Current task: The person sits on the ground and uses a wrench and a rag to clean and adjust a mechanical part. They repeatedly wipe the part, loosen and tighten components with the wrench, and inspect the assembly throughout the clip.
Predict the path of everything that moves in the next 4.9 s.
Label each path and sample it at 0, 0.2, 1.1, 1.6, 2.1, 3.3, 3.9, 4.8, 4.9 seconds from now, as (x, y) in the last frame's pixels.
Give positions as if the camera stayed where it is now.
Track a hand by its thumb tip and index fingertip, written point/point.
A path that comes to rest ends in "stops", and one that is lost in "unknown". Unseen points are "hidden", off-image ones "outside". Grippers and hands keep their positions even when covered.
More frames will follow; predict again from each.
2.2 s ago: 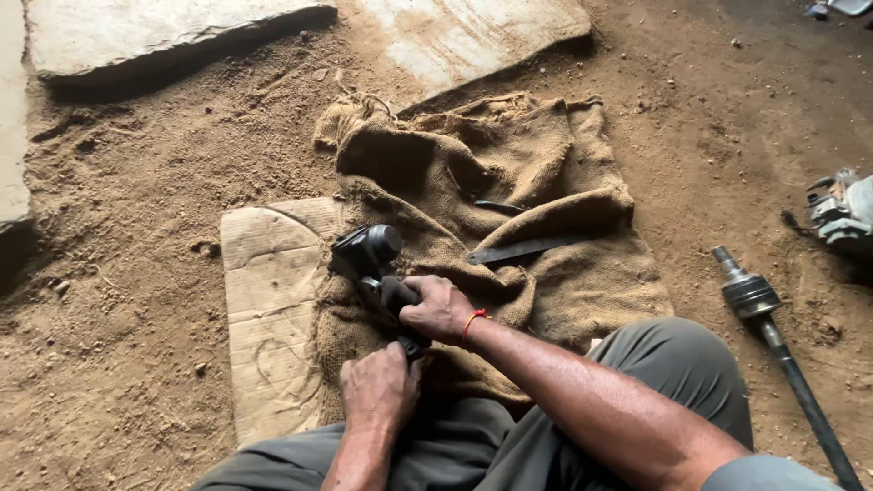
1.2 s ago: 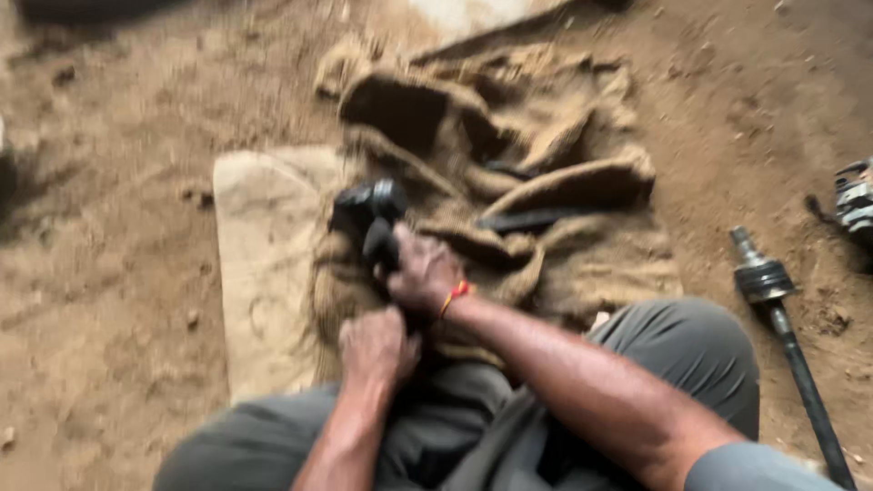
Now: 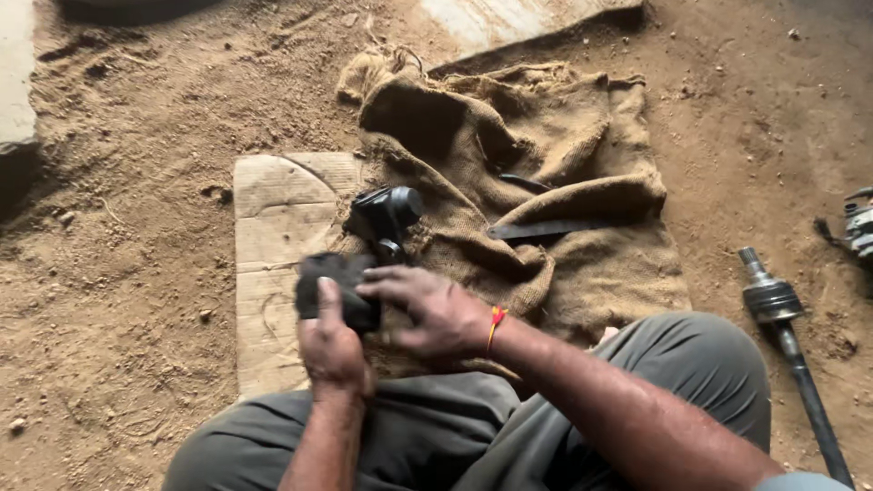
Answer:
black metal mechanical part with cylindrical head: (387, 239) (387, 239) (387, 239) (387, 239) (387, 239) (387, 239) (411, 249) (421, 236) (424, 234)
dark rag: (338, 289) (325, 300) (339, 290) (338, 303) (333, 304) (352, 283) (406, 260) (429, 258) (431, 258)
left hand: (327, 284)/(345, 270) (318, 280)/(326, 266) (341, 277)/(347, 270) (339, 285)/(337, 265) (333, 287)/(348, 297) (348, 262)/(361, 256) (427, 304)/(396, 252) (439, 298)/(433, 261) (441, 300)/(434, 262)
right hand: (390, 330)/(370, 280) (400, 286)/(398, 267) (555, 269)/(546, 256) (508, 274)/(496, 259) (525, 251)/(510, 233) (491, 282)/(481, 258) (451, 328)/(455, 297) (463, 320)/(461, 299) (465, 318)/(458, 300)

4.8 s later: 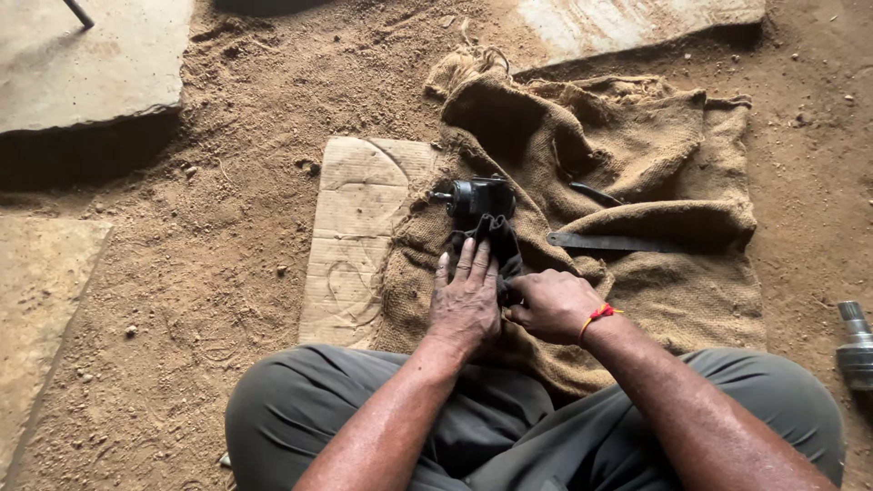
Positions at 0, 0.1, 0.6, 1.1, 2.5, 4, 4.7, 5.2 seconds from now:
black metal mechanical part with cylindrical head: (482, 221) (484, 220) (487, 229) (474, 233) (469, 241) (489, 233) (480, 226) (483, 225)
dark rag: (488, 250) (491, 250) (481, 299) (458, 288) (440, 272) (474, 253) stops
long flat metal blade with end holes: (623, 243) (623, 243) (623, 243) (602, 244) (553, 242) (562, 249) (532, 231) (532, 228)
left hand: (492, 289)/(492, 253) (494, 291)/(493, 254) (486, 335)/(479, 321) (476, 302)/(455, 292) (445, 280)/(418, 273) (477, 266)/(478, 236) stops
right hand: (512, 312)/(513, 294) (514, 311)/(510, 294) (516, 305)/(519, 299) (576, 242)/(575, 234) (513, 215)/(502, 183) (523, 225)/(513, 217) (510, 209)/(504, 190) (513, 204)/(507, 185)

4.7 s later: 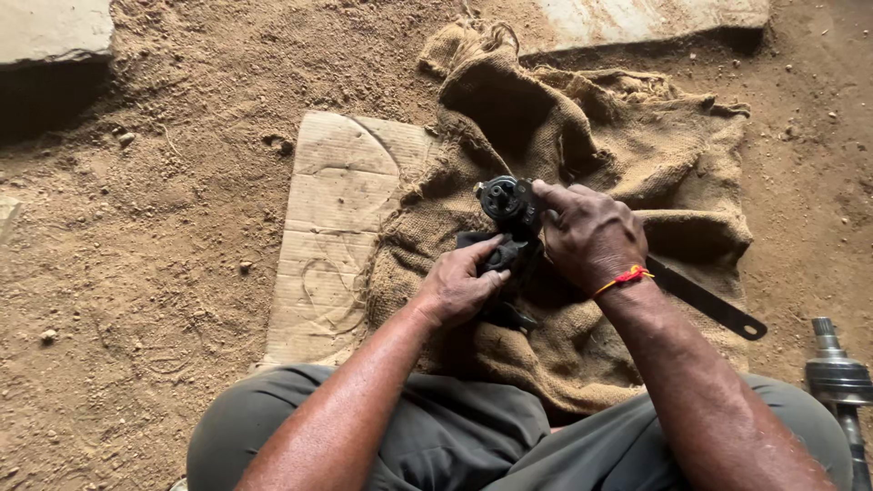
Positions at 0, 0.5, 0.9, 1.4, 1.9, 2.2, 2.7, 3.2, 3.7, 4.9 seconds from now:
long flat metal blade with end holes: (649, 266) (652, 261) (649, 261) (651, 260) (652, 262) (648, 269) (648, 279) (647, 300) (665, 279) (670, 211)
right hand: (542, 212)/(535, 191) (546, 207)/(541, 186) (546, 210)/(538, 190) (550, 205)/(544, 184) (546, 208)/(540, 187) (543, 210)/(538, 191) (550, 214)/(542, 190) (543, 229)/(543, 226) (564, 211)/(558, 190) (559, 189)/(541, 173)

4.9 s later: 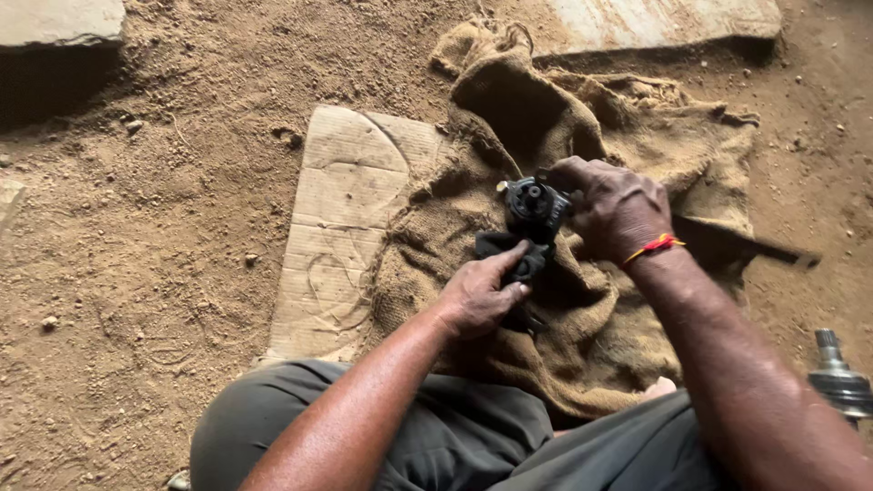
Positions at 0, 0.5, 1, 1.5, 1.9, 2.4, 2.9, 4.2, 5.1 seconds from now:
dark rag: (510, 255) (513, 256) (513, 255) (516, 255) (516, 254) (513, 255) (512, 257) (505, 257) (499, 276)
long flat metal blade with end holes: (685, 221) (644, 102) (571, 85) (569, 70) (549, 63) (707, 191) hidden (575, 356) (558, 364)
left hand: (526, 288)/(525, 239) (530, 290)/(527, 240) (532, 292)/(529, 240) (535, 289)/(532, 239) (533, 291)/(531, 240) (530, 291)/(530, 240) (526, 291)/(528, 242) (518, 288)/(525, 239) (500, 250)/(517, 231)
right hand: (573, 193)/(555, 177) (548, 159)/(529, 172) (524, 168)/(499, 184) (533, 163)/(511, 182) (538, 165)/(518, 180) (578, 182)/(582, 190) (573, 213)/(581, 216) (539, 251)/(544, 240) (518, 257)/(516, 248)

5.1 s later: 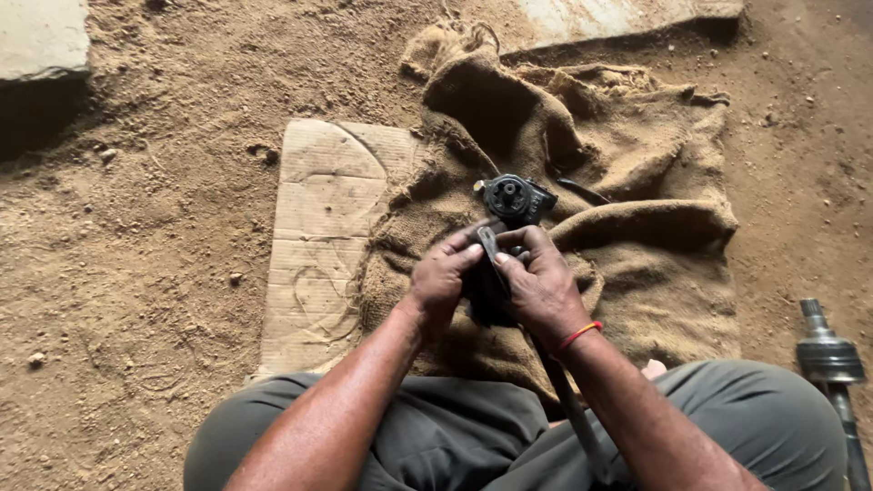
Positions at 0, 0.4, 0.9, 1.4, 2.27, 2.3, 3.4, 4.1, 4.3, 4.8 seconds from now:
black metal mechanical part with cylindrical head: (513, 218) (513, 218) (513, 218) (520, 239) (532, 230) (532, 231) (524, 230) (511, 228) (515, 236) (511, 240)
dark rag: (480, 273) (438, 241) (418, 229) (427, 250) stops
long flat metal blade with end holes: (544, 355) (532, 357) (450, 334) (314, 256) (398, 185) (397, 183) (385, 330) (445, 301) (486, 313) (661, 261)
left hand: (479, 247)/(495, 228) (418, 218)/(426, 200) (443, 221)/(459, 238) (406, 145)/(406, 153) (495, 174)/(494, 170) (494, 175)/(493, 171) (501, 239)/(489, 252) (396, 225)/(404, 230) (438, 223)/(439, 226) (504, 308)/(484, 270)
right hand: (496, 253)/(494, 244) (484, 264)/(480, 248) (493, 251)/(495, 243) (511, 256)/(540, 228) (516, 258)/(533, 236) (515, 258)/(532, 237) (508, 256)/(527, 237) (495, 249)/(516, 218) (460, 272)/(460, 225) (582, 251)/(563, 229)

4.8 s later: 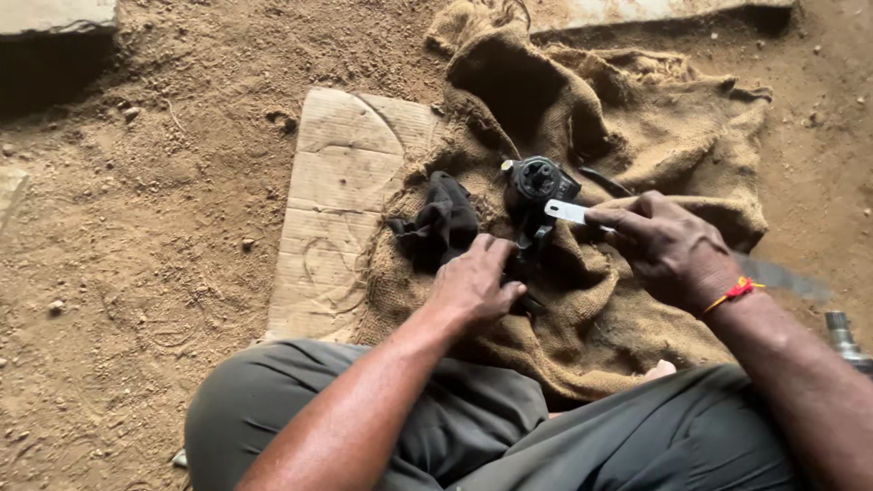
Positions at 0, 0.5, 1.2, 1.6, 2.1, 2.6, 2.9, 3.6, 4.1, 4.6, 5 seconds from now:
long flat metal blade with end holes: (689, 250) (681, 253) (659, 252) (655, 258) (660, 258) (685, 254) (687, 254) (678, 258) (708, 253) stops
right hand: (607, 235)/(588, 212) (600, 242)/(582, 213) (587, 237)/(564, 212) (585, 237)/(566, 213) (591, 239)/(576, 213) (592, 235)/(578, 212) (598, 237)/(579, 211) (591, 229)/(577, 203) (609, 220)/(607, 199) stops

